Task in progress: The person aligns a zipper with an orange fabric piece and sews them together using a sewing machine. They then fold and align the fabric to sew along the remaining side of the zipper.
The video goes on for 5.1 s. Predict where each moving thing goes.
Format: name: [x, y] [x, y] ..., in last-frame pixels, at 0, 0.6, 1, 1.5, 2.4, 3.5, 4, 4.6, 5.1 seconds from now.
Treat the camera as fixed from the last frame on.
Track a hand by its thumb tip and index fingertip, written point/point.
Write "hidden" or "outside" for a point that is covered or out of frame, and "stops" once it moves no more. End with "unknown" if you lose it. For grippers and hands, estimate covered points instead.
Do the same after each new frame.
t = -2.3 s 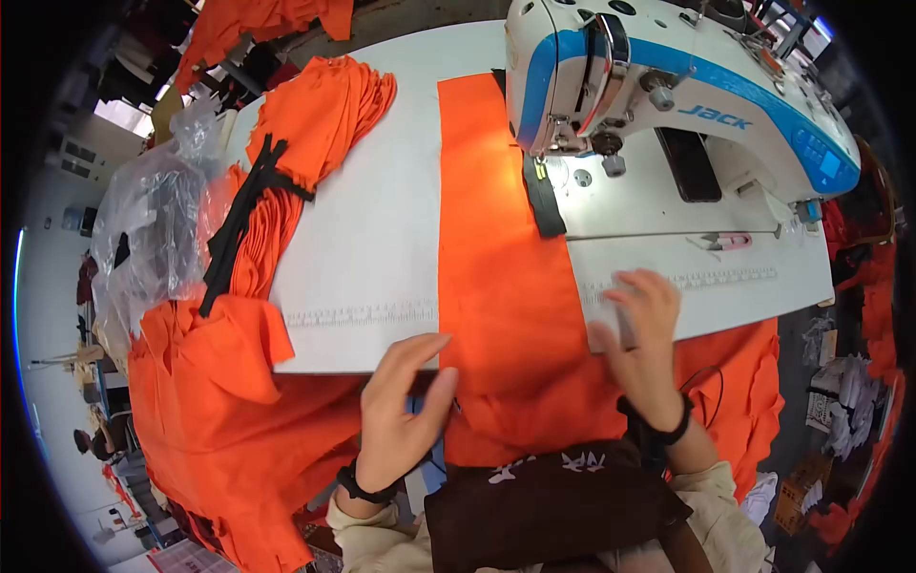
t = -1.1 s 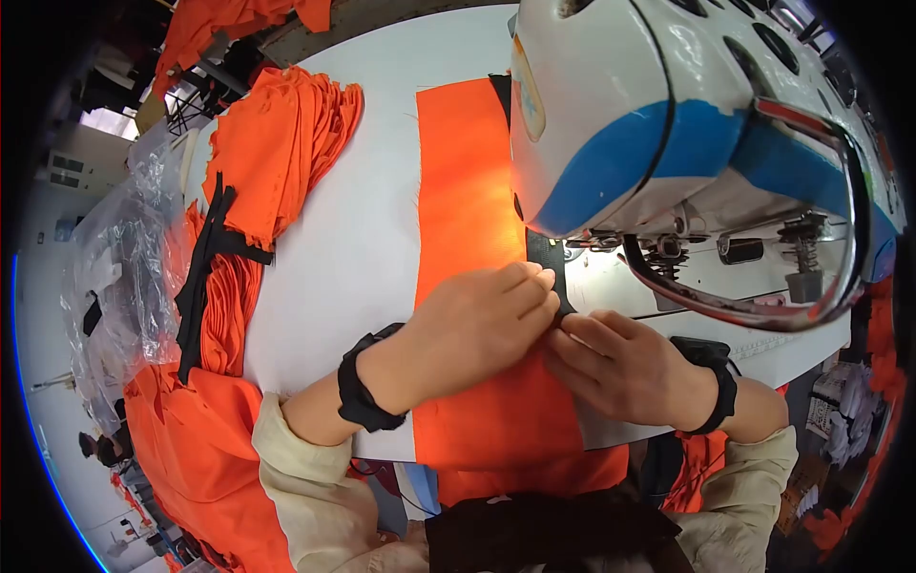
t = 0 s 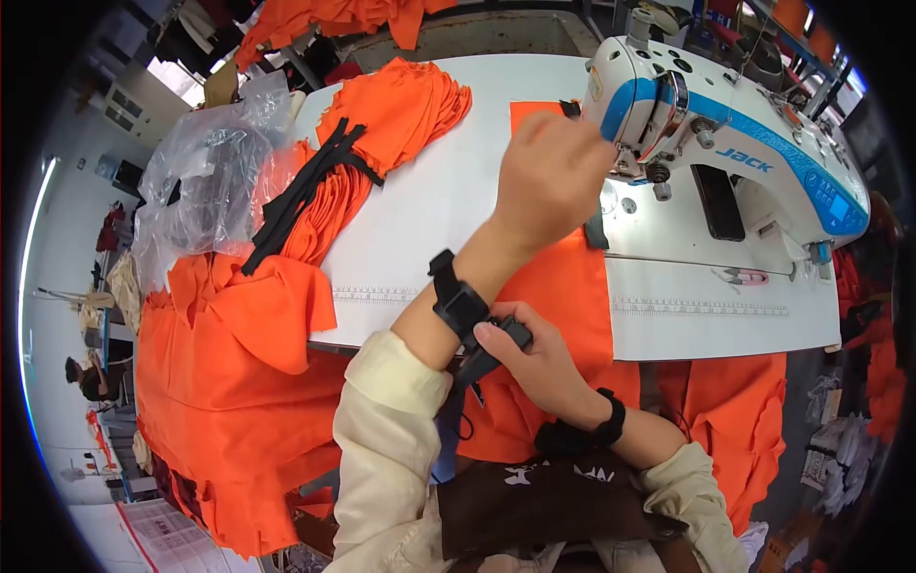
orange fabric piece: [561, 294] [561, 294] [561, 294] [561, 294] [543, 205] [543, 197] [543, 197] [545, 202] [539, 205]
black zipper: [595, 229] [595, 229] [595, 229] [595, 229] [592, 213] [593, 212] [593, 211] [590, 208] [591, 216]
left hand: [594, 159]/[603, 152] [661, 397]/[643, 353] [673, 402]/[662, 382] [592, 297]/[612, 269] [576, 269]/[592, 246] [585, 255]/[597, 237] [581, 258]/[596, 237] [583, 261]/[594, 241] [578, 263]/[589, 249]
right hand: [479, 332]/[477, 315] [702, 207]/[685, 188] [697, 218]/[681, 202] [636, 281]/[623, 268] [611, 297]/[603, 277] [614, 295]/[604, 274] [617, 299]/[607, 276] [613, 293]/[605, 277] [619, 291]/[604, 275]

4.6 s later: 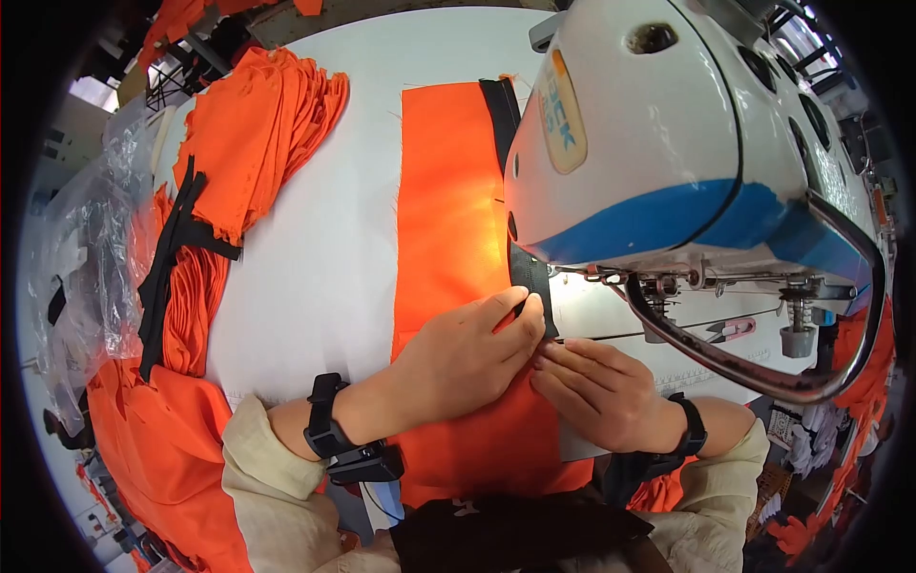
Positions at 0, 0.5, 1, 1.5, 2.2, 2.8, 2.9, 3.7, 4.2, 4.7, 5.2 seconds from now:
orange fabric piece: [455, 265] [450, 261] [448, 248] [490, 368] [488, 380] [485, 382] [483, 379] [477, 382] [484, 386] [483, 392] [487, 378]
black zipper: [527, 269] [529, 269] [531, 264] [533, 261] [534, 266] [532, 265] [530, 262] [518, 245] stops
left hand: [514, 349]/[531, 320] [510, 336]/[525, 314] [513, 314]/[528, 290] [516, 289]/[522, 275] [516, 304]/[524, 292] [519, 306]/[528, 290] [517, 307]/[527, 292] [507, 323]/[526, 296] [509, 322]/[529, 296] [510, 321]/[530, 298] [507, 312]/[526, 291]
right hand: [555, 389]/[544, 374] [564, 371]/[545, 359] [560, 349]/[545, 346] [555, 355]/[544, 347] [555, 362]/[546, 349] [559, 355]/[551, 340] [557, 340]/[555, 317] [550, 333]/[543, 296] [554, 329]/[547, 297] [557, 327]/[551, 295] [556, 322]/[553, 290]

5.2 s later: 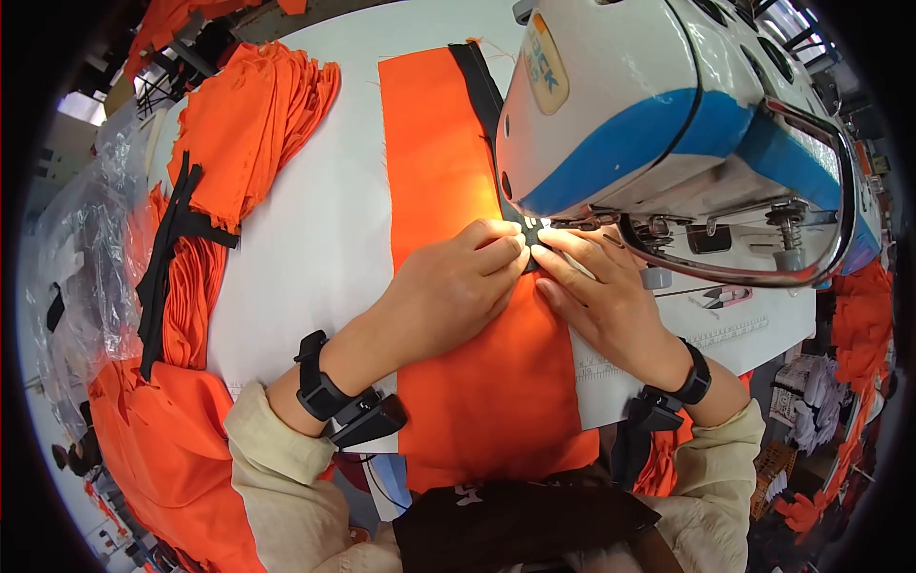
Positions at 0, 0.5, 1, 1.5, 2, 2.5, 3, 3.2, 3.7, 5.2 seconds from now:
orange fabric piece: [490, 347] [493, 346] [491, 347] [494, 335] [496, 334] [503, 321] [500, 327] [496, 324] [511, 346] [516, 350]
black zipper: [510, 212] [509, 206] [503, 198] [490, 128] [482, 106] [464, 51] [475, 79] [483, 102] [490, 115] [483, 102]
left hand: [505, 283]/[523, 260] [508, 281]/[522, 258] [510, 279]/[522, 256] [510, 270]/[517, 247] [507, 267]/[518, 243] [502, 264]/[513, 239] [497, 263]/[502, 246] [494, 262]/[501, 244] [497, 295]/[515, 259] [499, 296]/[515, 264]

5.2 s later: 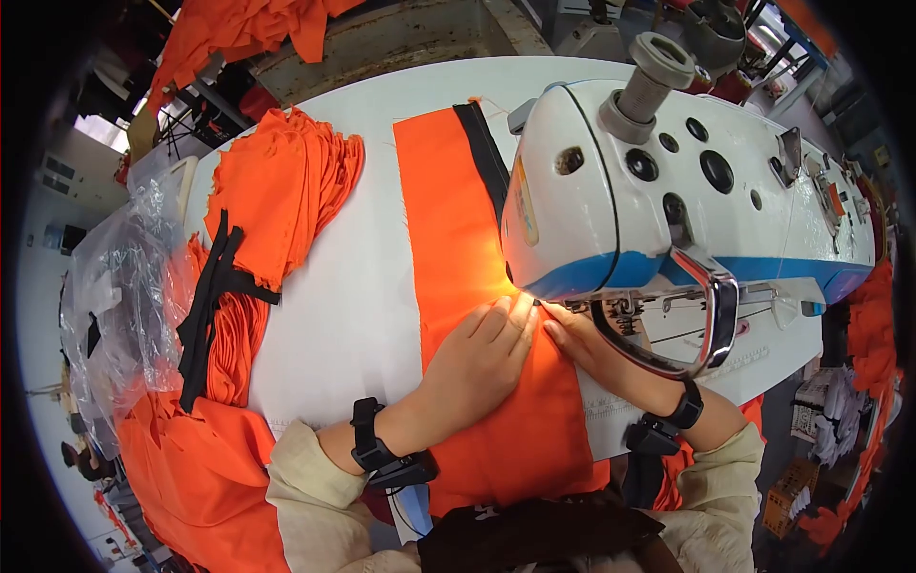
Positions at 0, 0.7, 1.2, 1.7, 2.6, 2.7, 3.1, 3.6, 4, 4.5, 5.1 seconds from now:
orange fabric piece: [527, 394] [526, 392] [525, 391] [529, 393] [432, 504] [453, 496] [393, 537] [622, 520] [387, 285] [396, 256] [421, 243]
black zipper: [492, 172] [493, 173] [492, 171] [491, 162] [421, 425] [400, 413] [467, 509] [712, 572] [435, 421] [514, 357] [513, 323]
left hand: [510, 349]/[523, 321] [509, 350]/[526, 308] [507, 350]/[522, 318] [511, 356]/[531, 312] [388, 413]/[378, 415] [365, 422]/[355, 434] [467, 547]/[464, 531] [388, 518]/[400, 481] [230, 46]/outside [507, 410]/[501, 343] [520, 357]/[523, 300]
right hand: [563, 330]/[560, 306] [561, 328]/[558, 302] [563, 326]/[562, 302] [558, 331]/[553, 304] [488, 479]/[497, 449] [512, 466]/[519, 451] [442, 516]/[473, 507] unknown

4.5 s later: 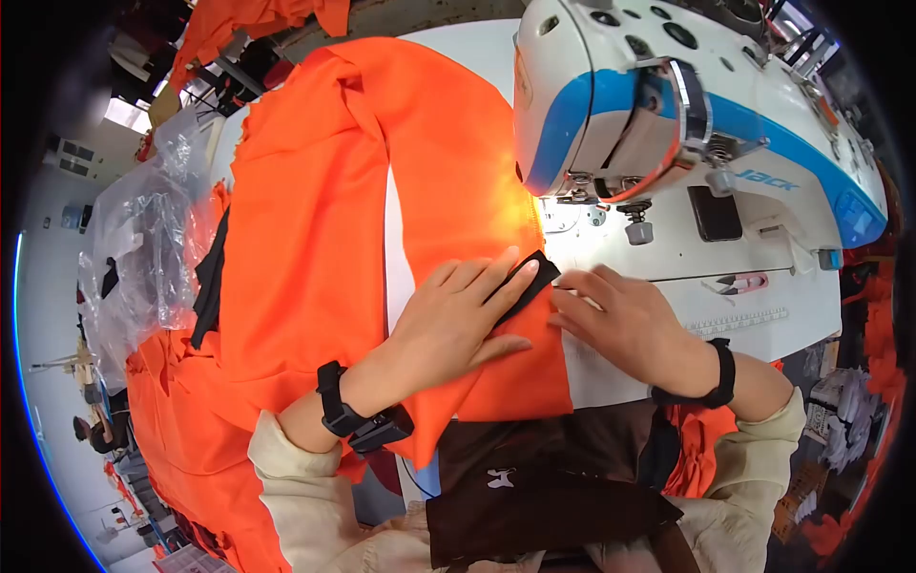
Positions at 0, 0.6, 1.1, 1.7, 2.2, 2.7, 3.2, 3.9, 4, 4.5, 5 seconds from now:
orange fabric piece: [415, 179] [441, 171] [443, 203] [445, 201] [455, 211] [462, 210] [461, 214] [437, 190] [440, 186] [460, 176] [462, 169]
black zipper: [530, 284] [529, 252] [550, 287] [550, 292] [506, 264] [542, 294] [505, 257] [561, 287] [564, 285] [545, 270] [531, 264]
left hand: [522, 342]/[517, 270] [536, 284]/[540, 228] [545, 334]/[541, 330] [530, 307]/[531, 303] [506, 279]/[511, 254] [526, 285]/[543, 246] [521, 261]/[517, 242] [537, 302]/[552, 258] [539, 300]/[552, 257] [525, 273]/[545, 236] [511, 268]/[545, 223]
right hand: [559, 324]/[564, 302] [568, 313]/[554, 266] [564, 311]/[563, 276] [575, 285]/[573, 267] [569, 298]/[568, 279] [562, 321]/[566, 297] [564, 325]/[563, 303] [599, 274]/[565, 248] [602, 272]/[566, 249] [606, 245]/[573, 218] [602, 251]/[587, 234]

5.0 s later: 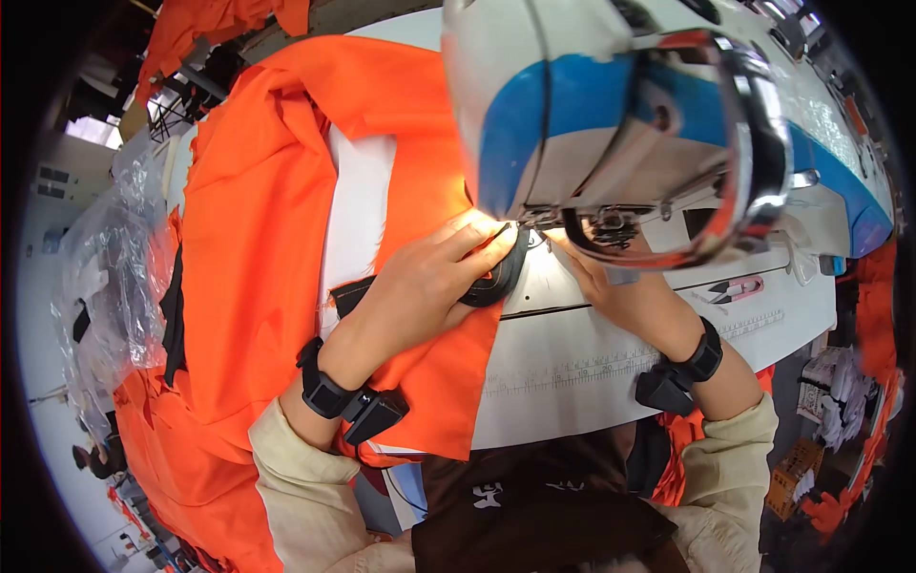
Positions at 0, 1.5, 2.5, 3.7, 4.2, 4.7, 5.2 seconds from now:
black zipper: [498, 281] [474, 247] [503, 278] [497, 273] [496, 280] [504, 285] [503, 282]
left hand: [475, 289]/[510, 238] [485, 259]/[496, 231] [474, 275]/[503, 248] [480, 270]/[501, 244] [478, 280]/[497, 254] [487, 295]/[507, 258] [487, 286]/[506, 252]
right hand: [579, 260]/[561, 241] [527, 328]/[513, 300] [514, 375]/[514, 300] [503, 370]/[508, 299] [504, 356]/[512, 289] [509, 349]/[519, 292] [511, 344]/[519, 290]

